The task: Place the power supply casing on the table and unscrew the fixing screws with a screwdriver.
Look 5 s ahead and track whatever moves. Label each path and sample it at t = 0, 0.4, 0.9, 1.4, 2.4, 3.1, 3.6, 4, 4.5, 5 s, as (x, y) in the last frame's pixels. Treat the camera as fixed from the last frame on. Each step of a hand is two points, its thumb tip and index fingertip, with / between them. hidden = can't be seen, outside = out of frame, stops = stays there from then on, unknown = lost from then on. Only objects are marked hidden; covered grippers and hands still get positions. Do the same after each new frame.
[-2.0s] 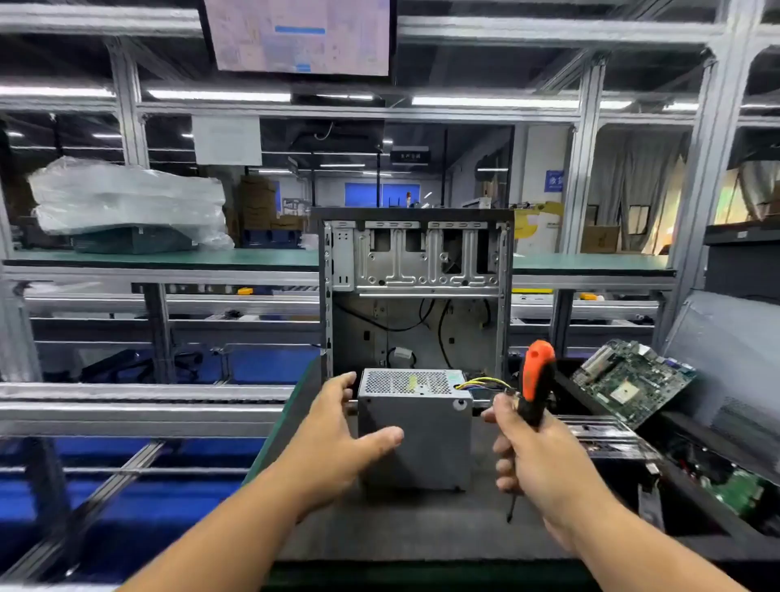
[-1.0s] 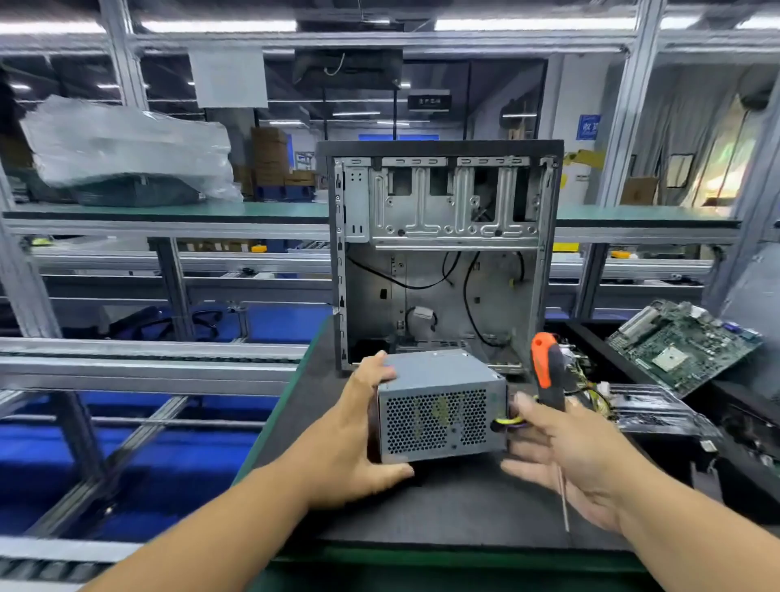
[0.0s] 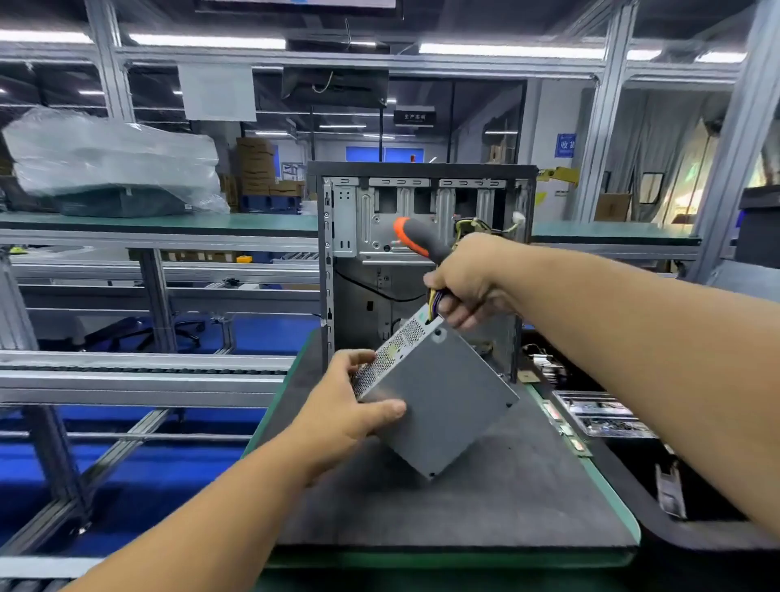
gray metal power supply: (436, 393) (412, 412) (421, 423) (418, 416) stops
orange and black screwdriver: (445, 256) (482, 318) (519, 334) (442, 260) (380, 287) (378, 286) (376, 288) (381, 289) (384, 290) (371, 291)
small black screw: hidden (455, 351) (447, 369) (446, 360) stops
small black screw: hidden (350, 463) (359, 435) (368, 409) stops
small black screw: hidden (472, 461) (469, 425) (469, 412) stops
left hand: (409, 407)/(380, 357) (382, 341)/(390, 371) (415, 440)/(396, 360) (379, 308)/(383, 308) (369, 348)/(376, 349) (370, 347)/(377, 348) (372, 344)/(382, 346) (375, 345)/(381, 347) (382, 346)/(375, 349) (379, 345)/(374, 347)
right hand: (436, 281)/(439, 287) (461, 337)/(463, 347) (490, 318)/(486, 342) (434, 251)/(428, 255) (366, 276)/(365, 277) (363, 279)/(364, 279) (366, 281)/(357, 284) (367, 288)/(371, 282) (368, 294)/(379, 285) (361, 312)/(370, 308)

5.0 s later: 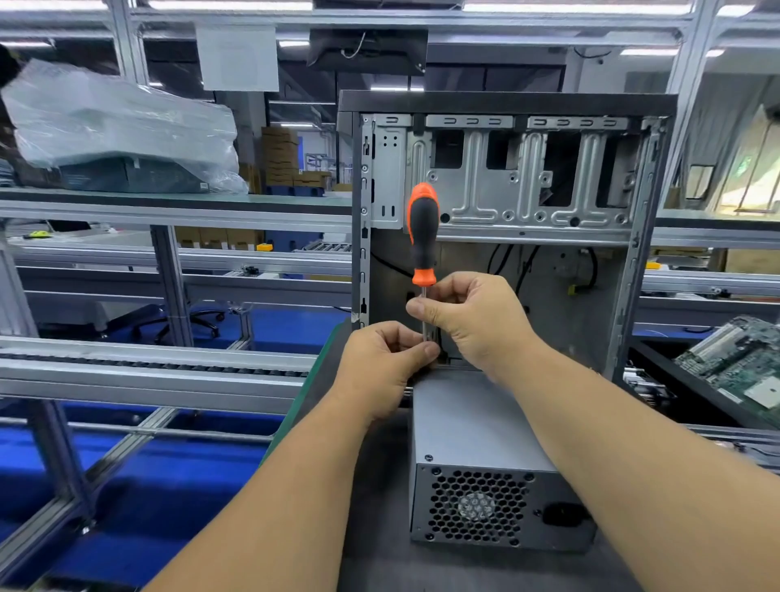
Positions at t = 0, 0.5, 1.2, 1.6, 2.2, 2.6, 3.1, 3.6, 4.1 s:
orange and black screwdriver: (424, 276) (430, 276) (433, 273) (428, 275) (499, 220) (562, 272) (548, 284) (553, 285) (538, 284)
left hand: (431, 351)/(423, 354) (434, 351)/(421, 358) (426, 345)/(430, 346) (426, 366)/(429, 374) (423, 354)/(426, 363) (396, 333)/(399, 332) (376, 349)/(396, 331) (378, 359)/(402, 338) (395, 334)/(423, 315)
right hand: (409, 305)/(422, 299) (419, 312)/(417, 305) (422, 311)/(419, 304) (419, 313)/(414, 312) (483, 262)/(465, 246) (543, 313)/(537, 297) (532, 319)/(527, 304) (535, 319)/(531, 303) (527, 325)/(525, 320)

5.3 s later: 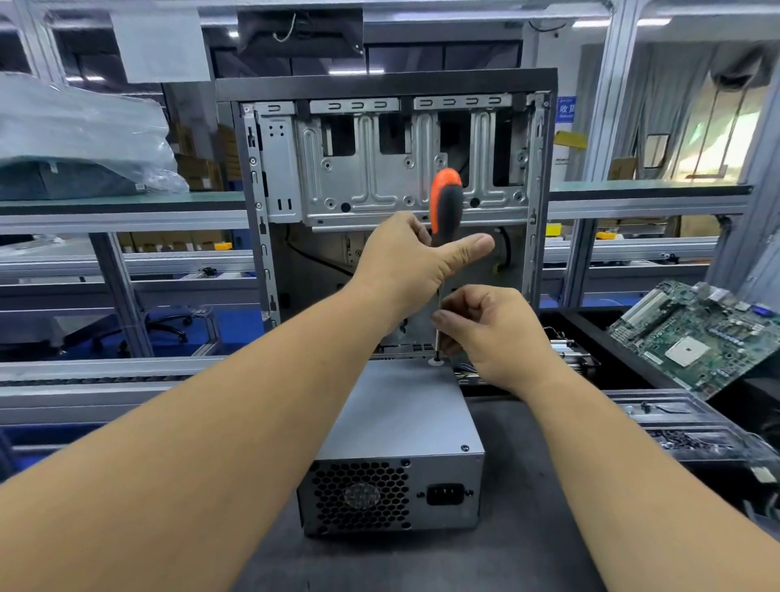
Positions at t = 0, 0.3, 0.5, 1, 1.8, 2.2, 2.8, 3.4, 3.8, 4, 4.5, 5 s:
orange and black screwdriver: (442, 261) (435, 266) (427, 267) (438, 266) (443, 265) (486, 241) (482, 224) (324, 290) (317, 313) (311, 314) (298, 318) (306, 319)
left hand: (490, 238)/(428, 250) (468, 271)/(448, 283) (480, 279)/(431, 283) (454, 301)/(427, 302) (456, 291)/(433, 301) (411, 310)/(425, 316) (442, 346)/(432, 358) (257, 425)/(269, 422) (308, 437)/(311, 449) (310, 431)/(316, 447) (303, 436)/(321, 440) (307, 439)/(315, 450)
right hand: (436, 316)/(440, 323) (434, 317)/(424, 321) (426, 321)/(431, 329) (429, 326)/(429, 318) (432, 323)/(424, 326) (454, 298)/(445, 299) (454, 277)/(437, 290) (291, 347)/(285, 367) (288, 375)/(298, 390) (282, 380)/(295, 392) (270, 399)/(274, 385) (289, 378)/(298, 381)

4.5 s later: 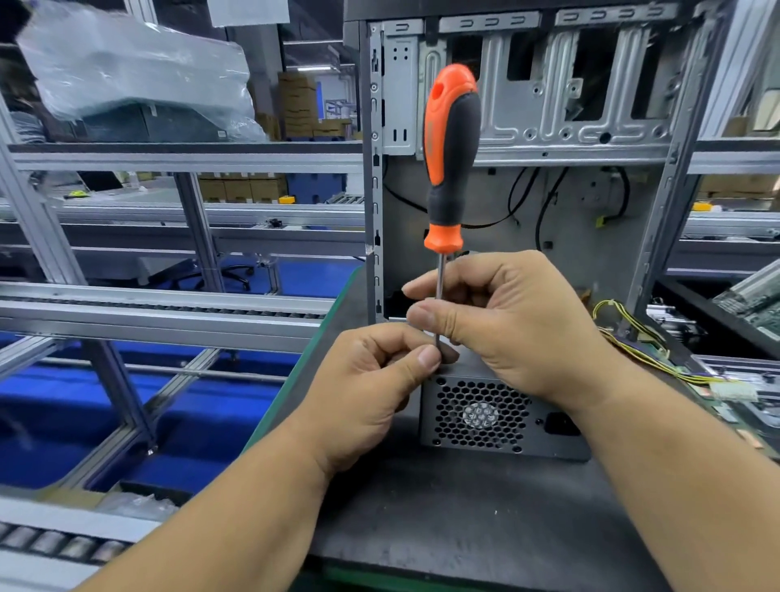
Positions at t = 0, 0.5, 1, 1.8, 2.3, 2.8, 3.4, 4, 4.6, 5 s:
orange and black screwdriver: (444, 237) (451, 238) (458, 238) (452, 230) (478, 229) (457, 231) (452, 230) (447, 229) (436, 236) (462, 231)
left hand: (435, 353)/(453, 357) (437, 356)/(444, 367) (441, 351)/(447, 363) (444, 339)/(451, 355) (462, 346)/(419, 368) (449, 319)/(458, 341) (456, 321)/(424, 345) (476, 293)/(447, 311) (472, 325)/(433, 322) (447, 359)/(431, 370)
right hand: (412, 312)/(414, 301) (432, 294)/(435, 300) (437, 292)/(432, 297) (418, 115)/(474, 127) (407, 115)/(460, 154) (436, 150)/(415, 150) (406, 145)/(419, 145) (383, 147)/(438, 154) (405, 168)/(414, 153) (440, 158)/(439, 143)

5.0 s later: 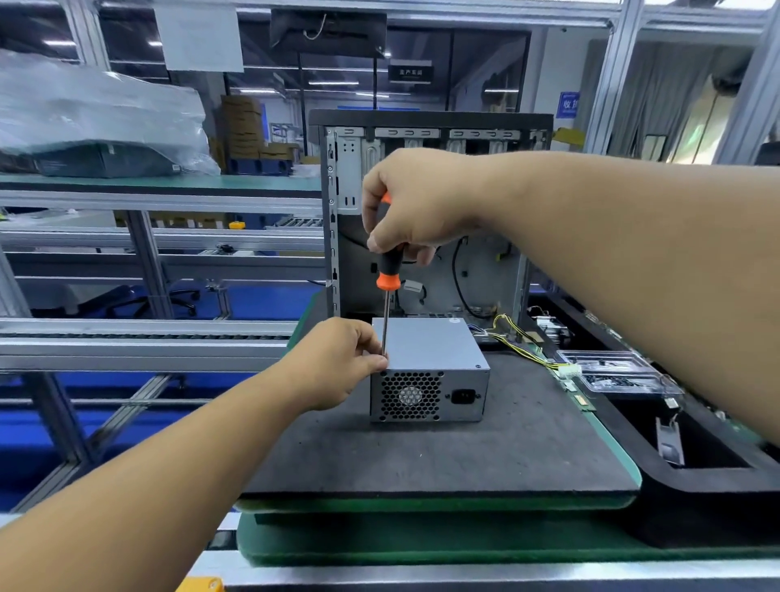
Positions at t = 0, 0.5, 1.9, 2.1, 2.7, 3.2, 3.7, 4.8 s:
orange and black screwdriver: (389, 281) (489, 273) (493, 285) (491, 285) (495, 286) (486, 281) stops
left hand: (386, 360)/(376, 367) (341, 325)/(331, 329) (491, 338)/(484, 352) (491, 337)/(486, 352) (494, 337)/(483, 357) (496, 338)/(461, 344) (506, 335)/(481, 344) (497, 356)/(485, 344)
right hand: (374, 241)/(374, 231) (485, 237)/(480, 229) (484, 247)/(482, 241) (482, 248)/(480, 242) (478, 230)/(511, 236) (455, 220)/(495, 232) (449, 225)/(494, 234) (458, 242)/(477, 231)

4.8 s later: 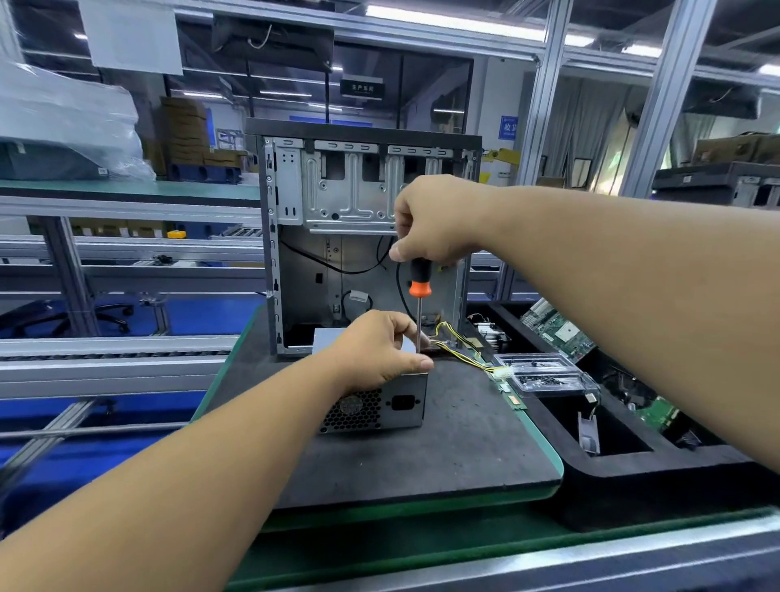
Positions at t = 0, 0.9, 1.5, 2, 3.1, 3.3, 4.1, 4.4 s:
orange and black screwdriver: (420, 288) (515, 260) (498, 364) (509, 377) (415, 464) (413, 467) (411, 446) (412, 438)
left hand: (433, 362)/(422, 350) (502, 374)/(493, 372) (466, 387)/(456, 371) (480, 413)/(485, 402) (399, 407)/(408, 416) (398, 410)/(408, 419) (354, 375)/(359, 395) (362, 392)/(368, 319)
right hand: (392, 252)/(411, 242) (541, 251)/(557, 253) (515, 371)/(527, 379) (539, 399)/(532, 385) (423, 489)/(411, 453) (417, 482)/(409, 451) (426, 466)/(400, 435) (422, 453)/(400, 434)

